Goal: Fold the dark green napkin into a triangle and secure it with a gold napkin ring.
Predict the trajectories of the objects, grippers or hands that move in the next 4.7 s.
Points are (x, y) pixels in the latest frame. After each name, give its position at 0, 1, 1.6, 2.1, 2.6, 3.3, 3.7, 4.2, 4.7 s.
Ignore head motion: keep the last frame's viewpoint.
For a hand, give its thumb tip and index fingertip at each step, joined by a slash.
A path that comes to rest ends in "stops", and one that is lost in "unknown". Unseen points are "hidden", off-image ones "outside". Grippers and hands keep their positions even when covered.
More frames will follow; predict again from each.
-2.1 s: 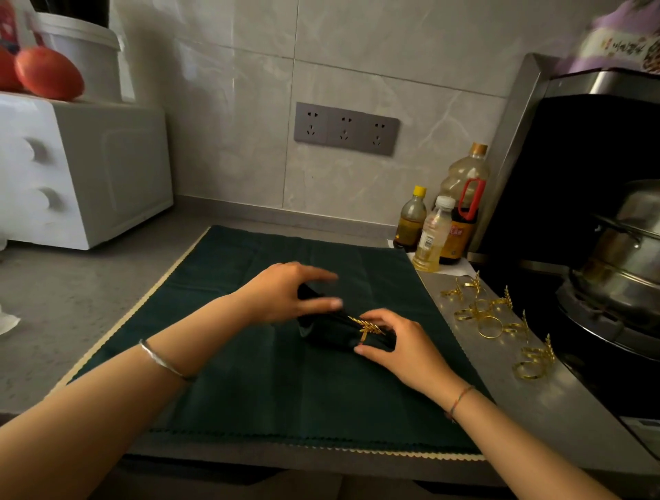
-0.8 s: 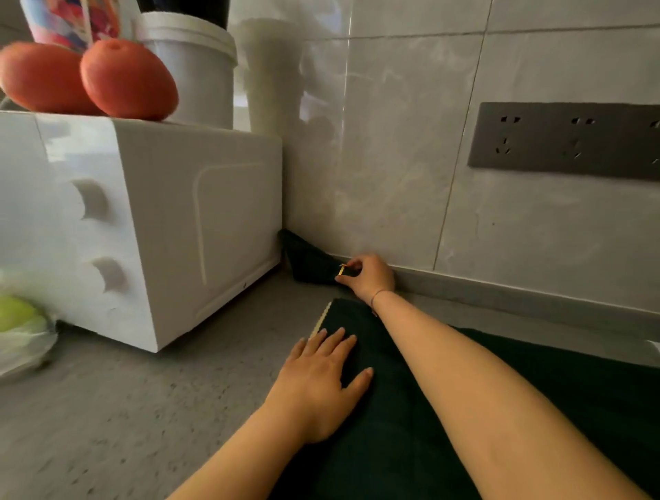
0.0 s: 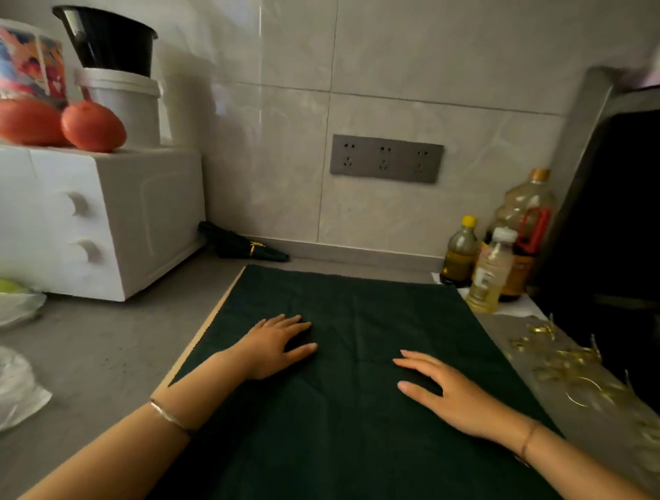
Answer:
dark green cloth napkin: (351, 366) (347, 341) (365, 384) (359, 362) (354, 370) (353, 364) (355, 351) (347, 351) (349, 355)
left hand: (321, 346)/(311, 321) outside/(349, 497) outside (282, 320)/(274, 322) (289, 303)/(284, 302) (357, 442)/(372, 390) (348, 427)/(367, 388) (354, 394)/(348, 363) (307, 379)/(294, 345)
right hand: (396, 383)/(387, 356) outside outside (457, 345)/(462, 347) (438, 329)/(443, 330) (416, 445)/(392, 402) (425, 439)/(399, 407) (369, 389)/(365, 358) (443, 400)/(443, 369)

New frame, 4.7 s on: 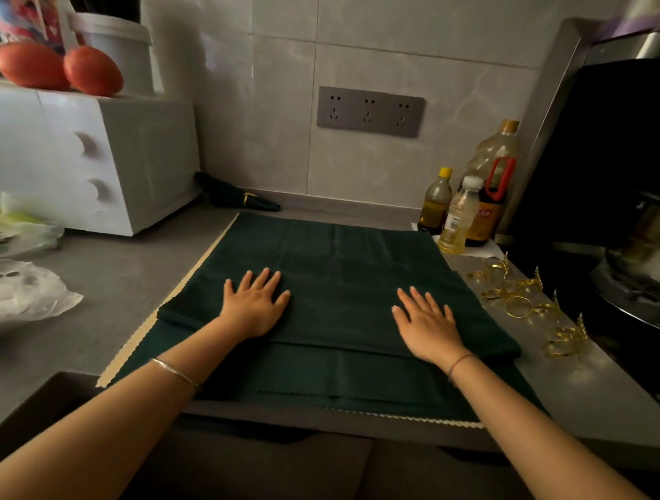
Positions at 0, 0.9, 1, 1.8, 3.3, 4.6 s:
dark green cloth napkin: (335, 301) (322, 302) (321, 304) (314, 302) (341, 306) (341, 309)
left hand: (288, 290)/(278, 268) (261, 284)/(245, 264) (261, 284)/(245, 262) (230, 254)/(227, 235) (281, 292)/(278, 269) (313, 289)/(295, 265)
right hand: (394, 304)/(399, 286) (321, 263)/(340, 253) (312, 257)/(336, 251) (287, 265)/(274, 261) (285, 286)/(279, 270) (408, 272)/(416, 260)

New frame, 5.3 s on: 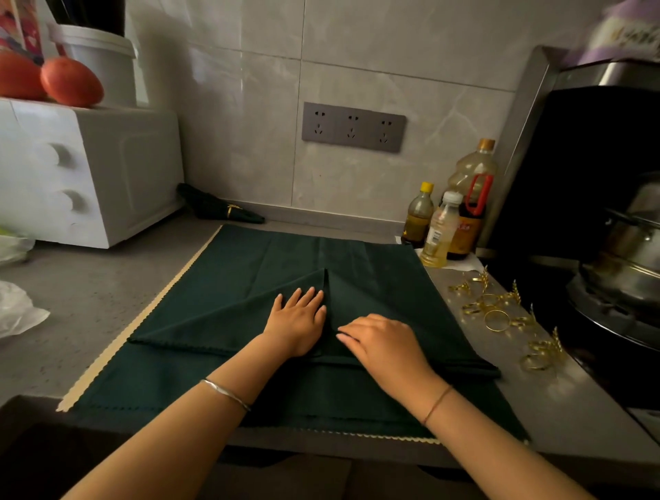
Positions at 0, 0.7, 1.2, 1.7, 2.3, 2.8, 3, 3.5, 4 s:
dark green cloth napkin: (327, 323) (332, 325) (333, 322) (338, 324) (323, 323) (323, 322) (324, 320) (320, 310) (320, 305)
left hand: (323, 306)/(320, 286) (331, 315)/(326, 290) (330, 314)/(325, 290) (333, 316)/(329, 292) (334, 387)/(339, 340) (334, 394)/(336, 345) (333, 394)/(336, 353) (334, 385)/(338, 332) (342, 388)/(343, 334)
right hand: (337, 335)/(340, 344) (344, 285)/(342, 276) (383, 325)/(384, 300) (423, 361)/(412, 324) (369, 386)/(347, 353) (457, 351)/(435, 346) (441, 297)/(438, 287) (345, 270)/(351, 263) (334, 283)/(341, 275)

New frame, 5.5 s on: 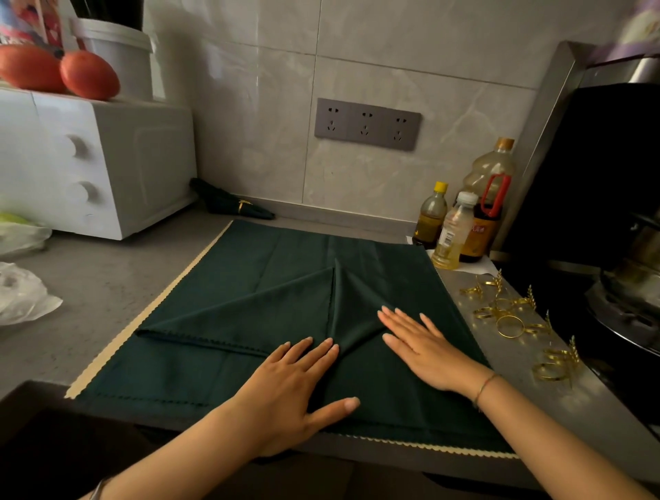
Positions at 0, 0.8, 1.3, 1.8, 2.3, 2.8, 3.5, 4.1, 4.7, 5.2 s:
dark green cloth napkin: (330, 311) (327, 311) (340, 348) (348, 317) (357, 321) (377, 339) (383, 340) (378, 334) stops
left hand: (354, 404)/(344, 336) (310, 319)/(328, 314) (280, 358)/(296, 351) (308, 328)/(289, 333) (310, 312)/(304, 312) (350, 288)/(348, 277) (367, 338)/(362, 307) (366, 344)/(377, 316) (358, 342)/(376, 320) (359, 343)/(376, 320)
right hand: (384, 335)/(375, 310) (327, 362)/(327, 372) (402, 383)/(394, 378) (391, 365)/(401, 375) (392, 295)/(393, 287) (412, 325)/(420, 310) (414, 306)/(410, 289) (396, 318)/(395, 296) (415, 390)/(398, 364) (428, 381)/(415, 349)

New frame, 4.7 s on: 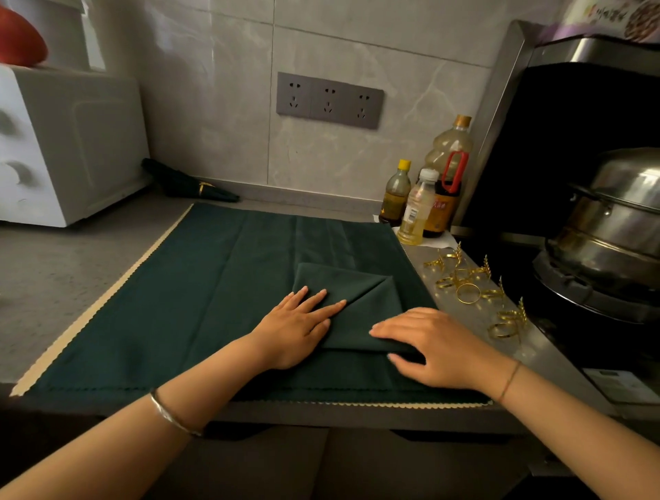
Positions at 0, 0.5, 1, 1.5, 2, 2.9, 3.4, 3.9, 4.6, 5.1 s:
dark green cloth napkin: (351, 307) (352, 308) (349, 301) (349, 302) (347, 313) (375, 328) (380, 329) (378, 326) (378, 312) (378, 311)
left hand: (331, 318)/(347, 296) (331, 318)/(347, 296) (344, 329)/(349, 300) (335, 299)/(342, 277) (318, 278)/(303, 270) (363, 303)/(365, 279) (366, 307)/(373, 273) (347, 363)/(356, 321) (354, 304)/(373, 265) (360, 309)/(369, 287)
right hand: (386, 358)/(369, 336) (397, 348)/(384, 320) (387, 309)/(399, 317) (376, 312)/(383, 311) (376, 296)/(388, 289) (389, 305)/(375, 298) (424, 351)/(408, 331) (411, 362)/(413, 342) (402, 327)/(401, 310) (392, 328)/(386, 293)

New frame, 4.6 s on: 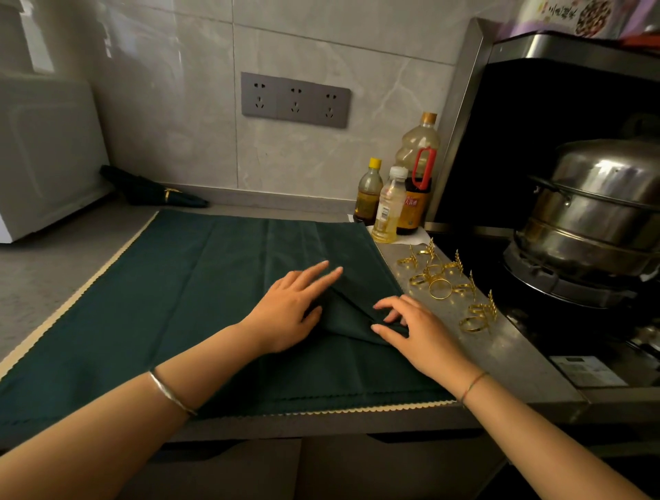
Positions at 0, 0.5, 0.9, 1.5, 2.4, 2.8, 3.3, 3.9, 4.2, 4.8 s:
dark green cloth napkin: (348, 311) (348, 311) (341, 308) (318, 319) (308, 326) (301, 312) (312, 309) (336, 309) (360, 311) (367, 305)
left hand: (322, 305)/(340, 264) (330, 309)/(339, 287) (330, 300)/(337, 289) (314, 359)/(327, 281) (318, 359)/(324, 306) (285, 321)/(271, 318) (295, 288)/(268, 285) (334, 323)/(338, 295) (359, 308)/(363, 293) (371, 305)/(368, 290)
right hand: (371, 325)/(371, 308) (360, 327)/(355, 291) (356, 309)/(338, 285) (314, 312)/(307, 317) (326, 354)/(322, 333) (329, 332)/(328, 320) (331, 317)/(348, 314) (353, 293)/(361, 306) (433, 313)/(442, 322) (449, 332)/(458, 307)

